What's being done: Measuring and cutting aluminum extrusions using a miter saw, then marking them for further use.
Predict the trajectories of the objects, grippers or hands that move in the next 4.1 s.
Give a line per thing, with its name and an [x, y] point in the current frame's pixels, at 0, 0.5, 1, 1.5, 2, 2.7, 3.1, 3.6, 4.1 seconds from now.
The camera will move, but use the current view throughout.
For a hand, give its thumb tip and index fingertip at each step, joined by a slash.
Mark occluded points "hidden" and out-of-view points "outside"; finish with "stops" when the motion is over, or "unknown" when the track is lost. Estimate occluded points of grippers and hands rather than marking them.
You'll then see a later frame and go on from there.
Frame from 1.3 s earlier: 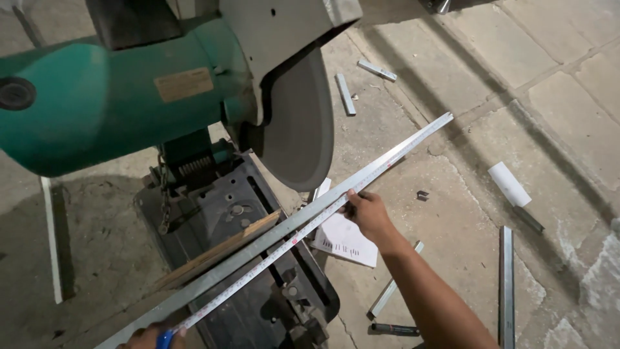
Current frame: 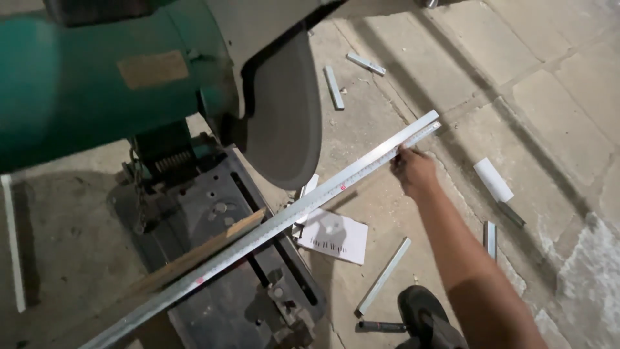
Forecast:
blue tape measure: [276, 228] [278, 232] [269, 244] outside outside outside outside outside outside
long aluminum square tube: [286, 216] [287, 220] [279, 231] [230, 258] [216, 276] [236, 271] [238, 265] [239, 265] [235, 273]
black marker pen: [381, 327] [381, 327] [381, 327] [381, 327] [381, 327] [381, 327] [374, 326] [358, 308] [355, 296]
right hand: [400, 148]/[396, 151] [362, 168]/[360, 173] [359, 169]/[358, 177] [315, 194]/[311, 198] [358, 172]/[357, 171] [363, 230]/[364, 225] [375, 334]/[370, 319] [345, 309]/[347, 308] [342, 297]/[343, 301]

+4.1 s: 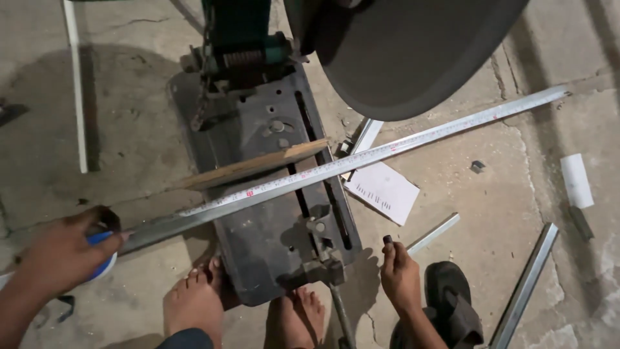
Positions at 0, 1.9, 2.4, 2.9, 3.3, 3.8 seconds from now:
blue tape measure: [101, 248] [353, 166] [348, 169] [170, 240] [180, 239] [173, 237]
long aluminum square tube: [286, 186] [364, 157] [360, 160] [323, 173] [315, 175] [330, 172]
black marker pen: [390, 248] [445, 159] [443, 156] [437, 161] [428, 159] [428, 160]
right hand: [388, 245]/[385, 250] [458, 129]/[455, 134] [455, 126]/[450, 134] [443, 127]/[440, 136] [439, 132]/[437, 132] [443, 132]/[440, 136]

